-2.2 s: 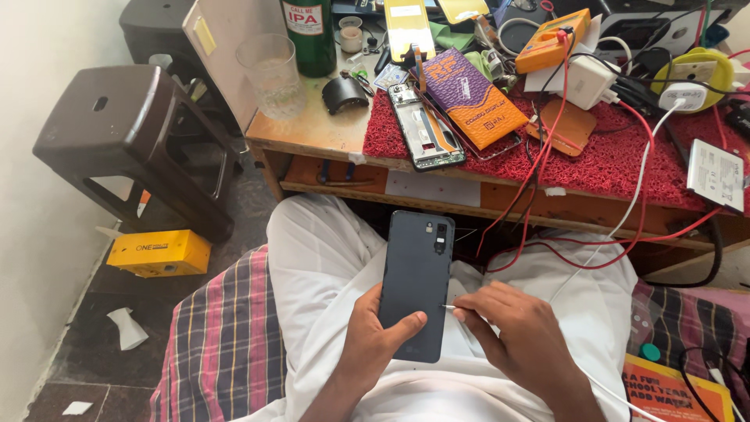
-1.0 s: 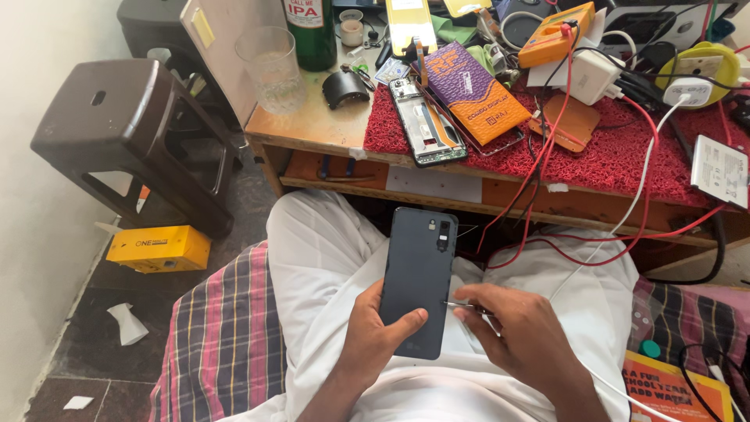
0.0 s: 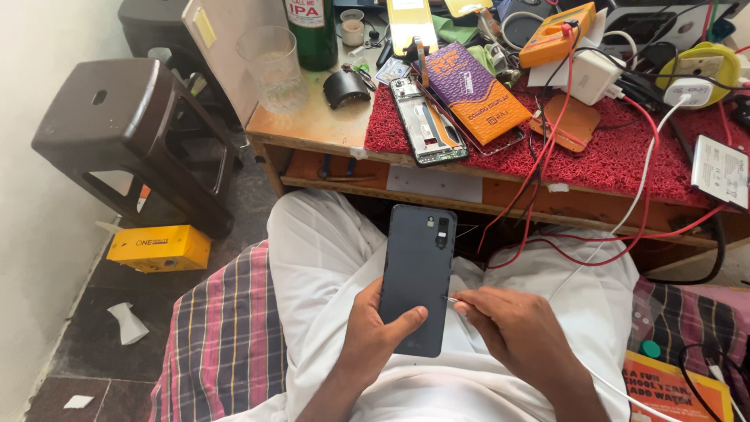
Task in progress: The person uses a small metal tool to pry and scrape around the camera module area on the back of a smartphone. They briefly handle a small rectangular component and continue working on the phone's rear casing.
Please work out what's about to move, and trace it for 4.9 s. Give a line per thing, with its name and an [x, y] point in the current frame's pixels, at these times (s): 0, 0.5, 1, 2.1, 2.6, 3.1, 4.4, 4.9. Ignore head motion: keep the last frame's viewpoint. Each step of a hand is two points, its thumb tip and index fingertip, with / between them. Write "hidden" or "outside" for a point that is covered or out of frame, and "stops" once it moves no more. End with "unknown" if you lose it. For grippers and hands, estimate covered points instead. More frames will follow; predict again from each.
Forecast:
dark blue smartphone: [418, 280] [416, 281] [415, 284] [415, 287] [411, 287] [407, 289] [393, 291] [391, 294]
thin metal pry tool: [462, 302] [460, 301] [459, 303] [457, 305] [455, 307] [457, 311] [442, 317] [437, 300]
left hand: [423, 312]/[423, 291] [420, 312]/[420, 293] [419, 316]/[419, 295] [417, 318]/[418, 297] [414, 319]/[414, 298] [409, 323]/[410, 302] [395, 324]/[396, 301] [394, 327]/[396, 304]
right hand: [460, 310]/[459, 297] [462, 308]/[463, 300] [459, 310]/[459, 300] [456, 311]/[459, 301] [455, 315]/[455, 305] [450, 318]/[451, 307] [436, 326]/[436, 313] [439, 310]/[439, 296]

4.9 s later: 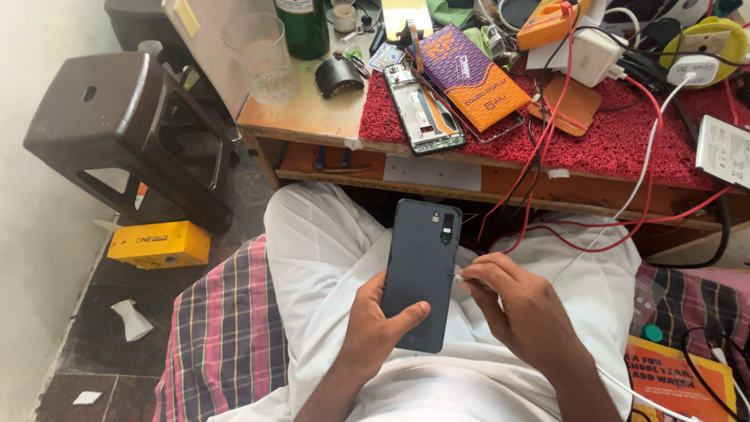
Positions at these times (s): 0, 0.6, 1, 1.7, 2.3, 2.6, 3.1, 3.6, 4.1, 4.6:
dark blue smartphone: [421, 275] [421, 279] [414, 281] [410, 284] [399, 281] [395, 292] [390, 296] [389, 302] [392, 300] [382, 301]
thin metal pry tool: [466, 279] [464, 282] [457, 283] [453, 287] [458, 288] [441, 285] [436, 281] [437, 288] [446, 295] [441, 294]
left hand: [425, 306]/[425, 285] [424, 310]/[424, 287] [418, 312]/[419, 290] [412, 317]/[414, 294] [402, 313]/[400, 273] [402, 326]/[397, 264] [396, 318]/[393, 262] [393, 323]/[392, 266] [395, 322]/[394, 268] [385, 323]/[384, 267]
right hand: [469, 288]/[468, 275] [471, 292]/[465, 277] [462, 295]/[461, 283] [459, 297]/[456, 284] [448, 295]/[451, 279] [451, 296]/[442, 279] [447, 293]/[438, 276] [443, 301]/[439, 287] [443, 304]/[443, 288] [435, 301]/[435, 283]

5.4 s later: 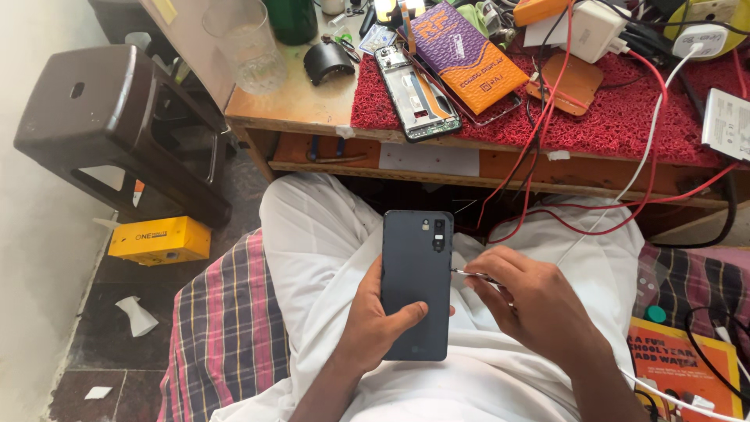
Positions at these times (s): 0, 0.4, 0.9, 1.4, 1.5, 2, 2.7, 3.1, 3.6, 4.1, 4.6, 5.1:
dark blue smartphone: [416, 285] [412, 285] [424, 294] [427, 293] [428, 294] [431, 295] [425, 297] [428, 299] [428, 297] [427, 296] [426, 296] [422, 300]
thin metal pry tool: [475, 275] [456, 271] [469, 282] [474, 282] [473, 282] [487, 287] [472, 285] [474, 288] [471, 288] [470, 284] [471, 283] [485, 288]
left hand: [421, 305]/[416, 251] [417, 308]/[416, 257] [428, 316]/[429, 262] [430, 317]/[431, 262] [430, 318]/[431, 263] [435, 319]/[436, 263] [428, 320]/[429, 266] [431, 323]/[433, 266] [431, 322]/[437, 267] [429, 319]/[431, 260] [429, 320]/[432, 264] [433, 297]/[435, 269]
right hand: [472, 285]/[473, 272] [470, 279]/[465, 266] [481, 290]/[471, 278] [487, 293]/[479, 280] [488, 291]/[480, 278] [486, 294]/[491, 280] [491, 298]/[482, 285] [492, 298]/[482, 283] [482, 298]/[480, 285] [475, 297]/[475, 285] [483, 291]/[477, 280] [479, 298]/[478, 283]

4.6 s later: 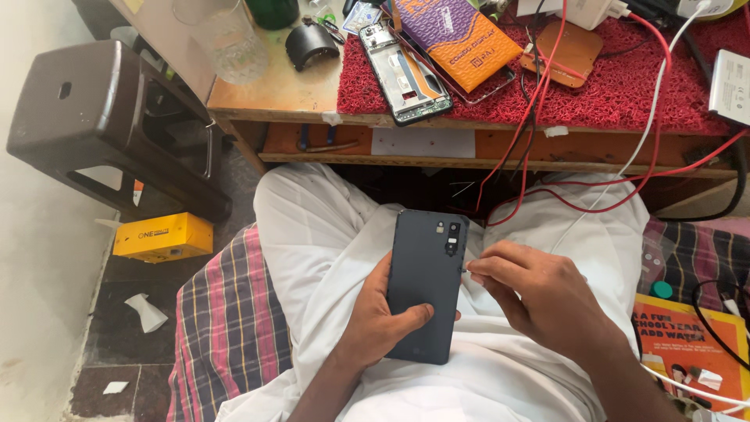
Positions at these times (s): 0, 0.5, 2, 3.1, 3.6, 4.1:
thin metal pry tool: [469, 272] [483, 276] [472, 266] stops
left hand: [429, 310]/[431, 254] [432, 287]/[433, 259] stops

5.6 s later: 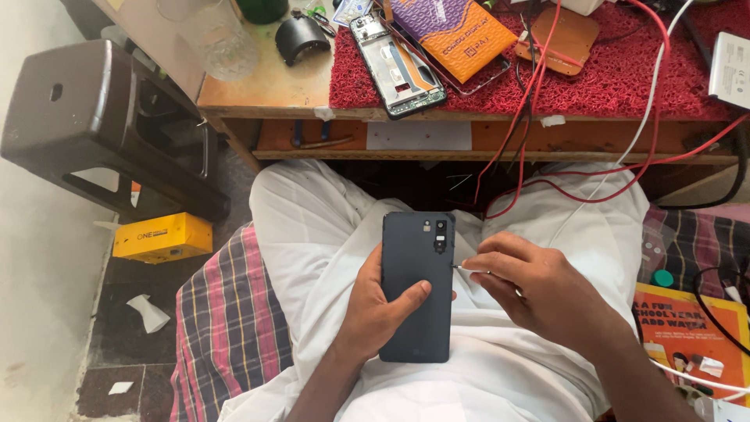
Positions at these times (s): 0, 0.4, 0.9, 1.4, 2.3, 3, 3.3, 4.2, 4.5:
dark blue smartphone: [417, 286] [418, 285] [420, 284] [420, 283] [422, 282] [427, 284] [427, 282] [338, 298] [324, 307]
thin metal pry tool: [470, 270] [465, 269] [466, 247] [474, 247] [465, 242] [471, 243] [474, 270] [482, 253] [474, 259]
left hand: [426, 283]/[423, 245] [429, 283]/[423, 247] [429, 283]/[427, 243] [429, 282]/[426, 242] [430, 279]/[425, 242] [438, 283]/[434, 243] [436, 282]/[432, 244] [354, 281]/[352, 256] [337, 281]/[335, 266]
right hand: [478, 283]/[467, 264] [477, 280]/[468, 265] [478, 256]/[472, 242] [479, 259]/[474, 241] [491, 258]/[474, 236] [498, 258]/[477, 238] [485, 275]/[470, 261] [487, 260]/[485, 254] [479, 263]/[475, 262]

